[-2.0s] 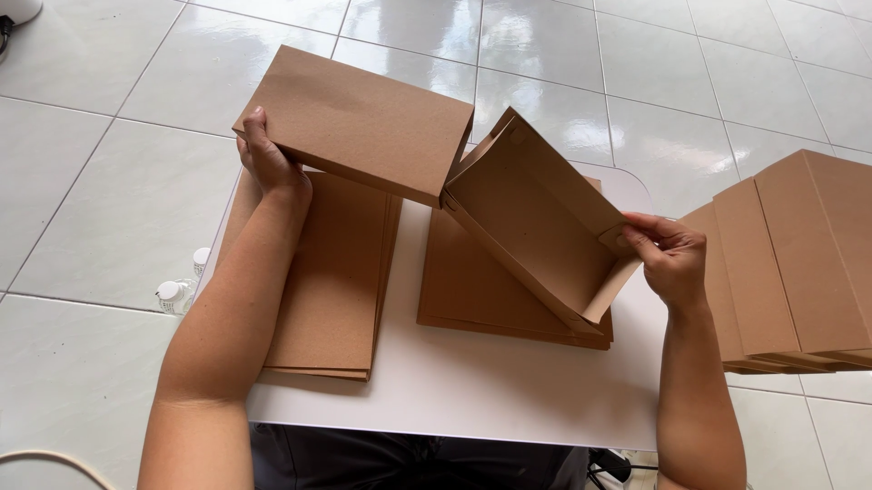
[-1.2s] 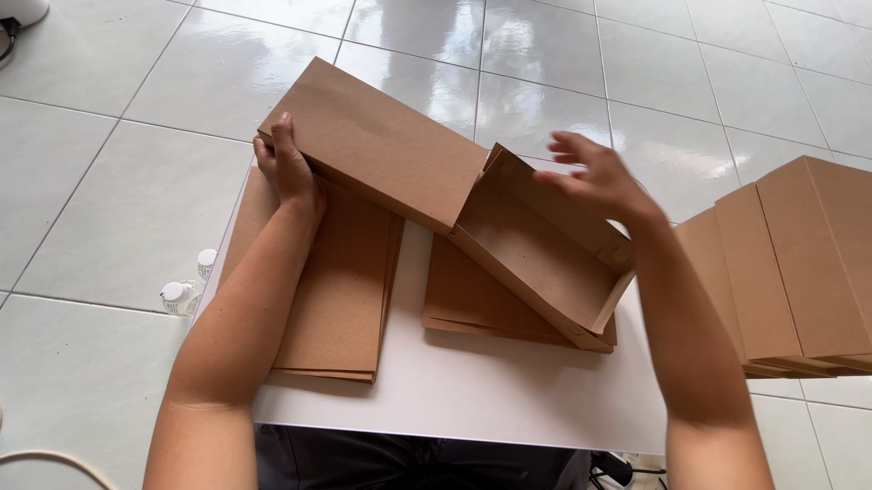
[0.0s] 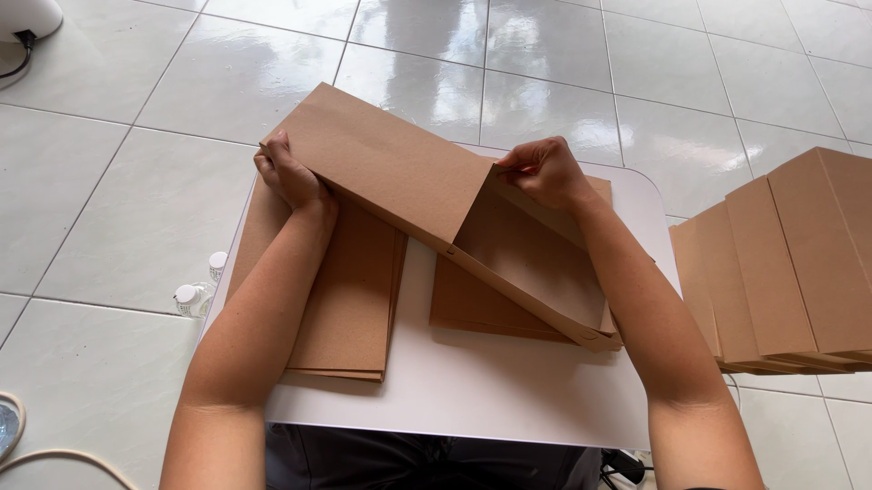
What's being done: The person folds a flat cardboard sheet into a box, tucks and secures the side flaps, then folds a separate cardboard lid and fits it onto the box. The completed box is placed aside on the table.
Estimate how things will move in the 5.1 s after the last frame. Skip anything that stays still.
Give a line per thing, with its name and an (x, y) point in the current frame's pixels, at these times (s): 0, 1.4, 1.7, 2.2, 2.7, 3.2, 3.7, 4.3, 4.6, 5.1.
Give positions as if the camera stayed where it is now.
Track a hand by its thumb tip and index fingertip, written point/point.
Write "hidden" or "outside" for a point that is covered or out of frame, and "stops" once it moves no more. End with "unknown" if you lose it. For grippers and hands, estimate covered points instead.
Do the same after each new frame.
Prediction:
brown cardboard box sleeve (lid): (379, 165) (381, 124) (391, 127) (435, 141) (453, 150) (460, 153) (464, 155) (474, 163) stops
folded brown cardboard box tray: (531, 255) (552, 184) (551, 191) (563, 210) (561, 218) (560, 222) (565, 223) (582, 230) (596, 230) (564, 222)
left hand: (282, 127)/(278, 142) (341, 130)/(276, 145) (344, 131)/(280, 143) (373, 142)/(327, 136) (388, 147)/(346, 132) (395, 152)/(354, 132) (400, 154)/(361, 131) (406, 164)/(379, 142) (410, 168)/(393, 153) (391, 157)/(393, 155)
right hand: (508, 176)/(492, 168) (667, 247)/(647, 177) (656, 252)/(634, 177) (624, 265)/(610, 187) (607, 276)/(596, 196) (592, 276)/(587, 195) (583, 276)/(587, 192) (550, 270)/(597, 195) (566, 282)/(613, 194) (540, 284)/(624, 193)

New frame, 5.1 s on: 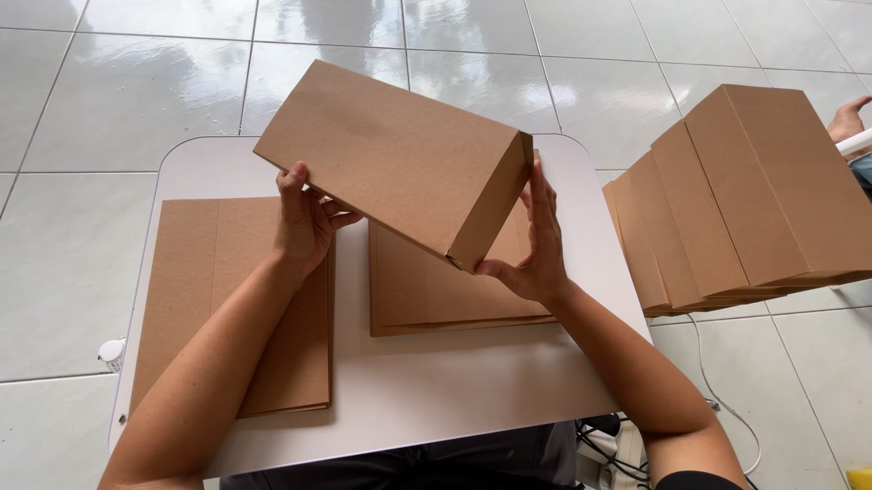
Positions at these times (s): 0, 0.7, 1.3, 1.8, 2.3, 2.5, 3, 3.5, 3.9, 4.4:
brown cardboard box sleeve (lid): (392, 161) (392, 177) (407, 189) (397, 178) (398, 171) (391, 160) (395, 160) (393, 161) stops
folded brown cardboard box tray: (492, 204) (468, 234) (465, 252) (471, 250) (480, 249) (482, 221) hidden hidden hidden (482, 232)
left hand: (299, 166)/(305, 163) (298, 170)/(323, 169) (314, 156)/(310, 153) (311, 161)/(291, 148) (315, 160)/(288, 141) (306, 160)/(280, 146) (317, 166)/(276, 140) (315, 167)/(276, 145) (311, 166)/(278, 144) (304, 163)/(279, 146)
right hand: (474, 275)/(541, 166) (481, 265)/(521, 200) (482, 260)/(484, 219) (481, 251)/(487, 208) (480, 248)/(486, 212) (472, 254)/(479, 205) (459, 256)/(461, 239) (476, 232)/(480, 208) (496, 211)/(506, 186) (491, 227)/(517, 177)

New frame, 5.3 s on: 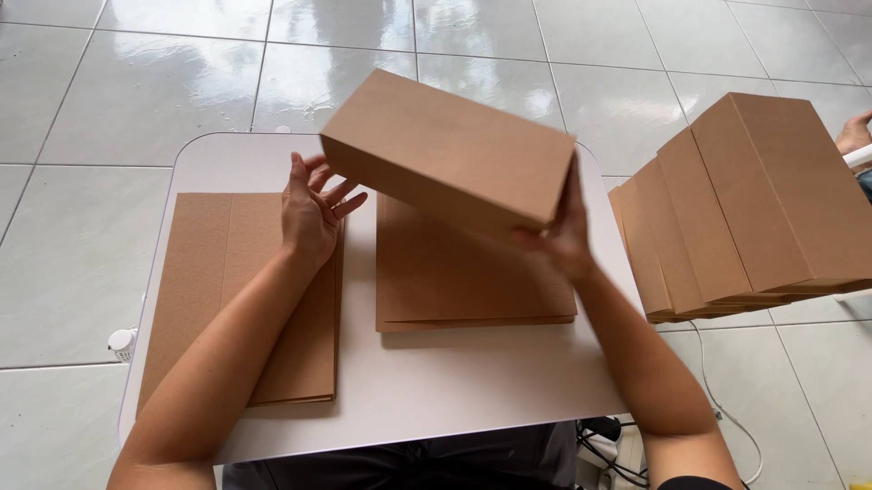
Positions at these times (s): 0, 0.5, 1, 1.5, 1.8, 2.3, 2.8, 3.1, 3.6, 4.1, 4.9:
brown cardboard box sleeve (lid): (450, 152) (494, 194) (494, 192) (486, 187) (479, 184) (469, 170) (454, 204) (455, 204) (607, 135) (608, 171) (610, 170)
folded brown cardboard box tray: (446, 231) (425, 231) (428, 224) (413, 216) (401, 209) (370, 188) (477, 198) (539, 204) (639, 214) (624, 249) hidden
left hand: (297, 154)/(327, 160) (384, 199)/(390, 190) (386, 193)/(390, 180) (378, 186)/(377, 166) (371, 184)/(373, 173) (344, 171)/(356, 142) (358, 187)/(353, 143) (334, 175)/(349, 146) (431, 267)/(423, 197) (430, 271)/(415, 199) unknown
right hand: (506, 241)/(577, 139) (599, 189)/(576, 155) (596, 181)/(576, 162) (613, 165)/(567, 156) (610, 163)/(563, 155) (594, 160)/(563, 147) (566, 187)/(552, 149) (549, 191)/(542, 186) (672, 166)/(697, 162) (656, 214)/(655, 217) (577, 203)/(592, 174)

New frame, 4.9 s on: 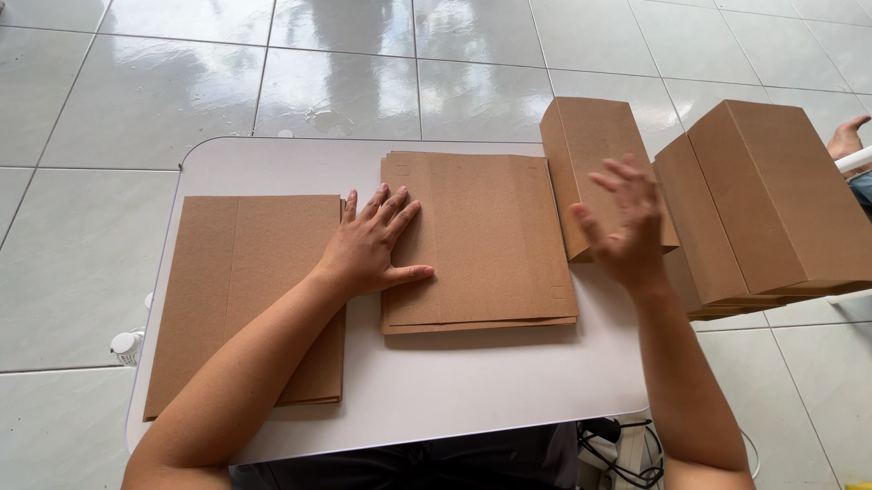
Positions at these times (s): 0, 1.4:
flat brown cardboard sheet: (476, 238) (473, 202)
right hand: (577, 206)/(591, 178) (476, 132)/(488, 112)

